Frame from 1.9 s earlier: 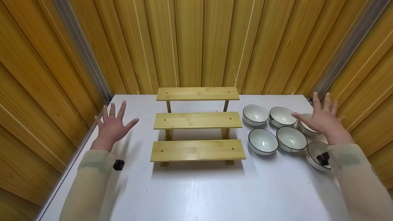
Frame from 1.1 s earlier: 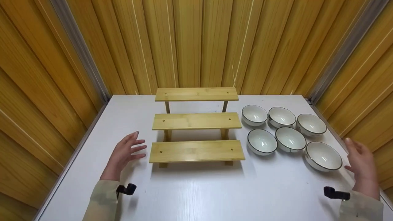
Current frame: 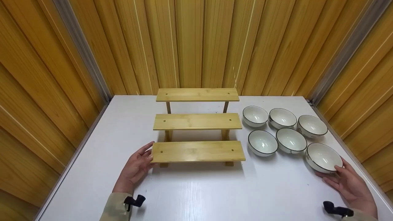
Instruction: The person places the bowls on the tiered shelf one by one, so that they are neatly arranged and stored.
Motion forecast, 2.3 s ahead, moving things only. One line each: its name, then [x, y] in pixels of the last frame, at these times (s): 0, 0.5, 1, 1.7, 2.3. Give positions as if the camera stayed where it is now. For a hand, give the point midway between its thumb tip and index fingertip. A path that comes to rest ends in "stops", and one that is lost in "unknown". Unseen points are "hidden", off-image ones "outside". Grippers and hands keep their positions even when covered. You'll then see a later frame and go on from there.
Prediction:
white bowl with dark rim: [324, 158] [323, 159] [324, 155] [307, 133] [264, 106]
right hand: [340, 164] [339, 164] [340, 160] [321, 135] [278, 107]

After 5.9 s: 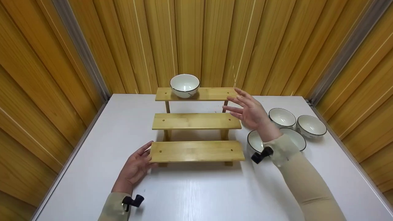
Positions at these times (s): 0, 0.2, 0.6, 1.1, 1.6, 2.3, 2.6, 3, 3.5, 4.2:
white bowl with dark rim: [295, 139] [295, 139] [295, 139] [295, 139] [295, 139] [290, 140] [290, 141] [295, 135] [289, 124] [257, 101]
right hand: [239, 94] [258, 102] [294, 121] [321, 142] [308, 146] [303, 145] [305, 144] [308, 138] [302, 126] [271, 101]

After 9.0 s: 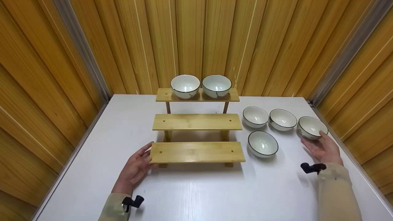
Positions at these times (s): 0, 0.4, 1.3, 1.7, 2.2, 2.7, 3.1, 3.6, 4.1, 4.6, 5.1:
white bowl with dark rim: [313, 128] [313, 128] [308, 123] [305, 121] [282, 119] [250, 117] [222, 115] [198, 113] [187, 113] stops

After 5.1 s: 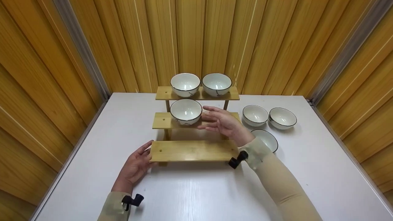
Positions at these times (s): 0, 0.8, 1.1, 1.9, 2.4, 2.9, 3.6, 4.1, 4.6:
white bowl with dark rim: [265, 141] [265, 141] [265, 141] [265, 141] [263, 143] [263, 143] [267, 129] [255, 118] [236, 113]
right hand: [208, 112] [255, 118] [278, 124] [284, 144] [277, 143] [277, 145] [281, 129] [270, 119] [249, 113]

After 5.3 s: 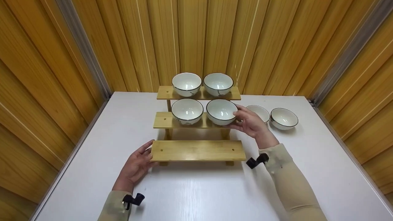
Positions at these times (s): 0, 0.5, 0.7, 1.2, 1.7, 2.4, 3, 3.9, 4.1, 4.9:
white bowl with dark rim: [284, 118] [284, 118] [284, 118] [284, 118] [284, 118] [285, 118] [284, 118] [288, 120] [288, 122] [251, 143]
right hand: [237, 111] [237, 111] [241, 112] [267, 118] [298, 125] [296, 126] [294, 125] [299, 126] [300, 128] [266, 144]

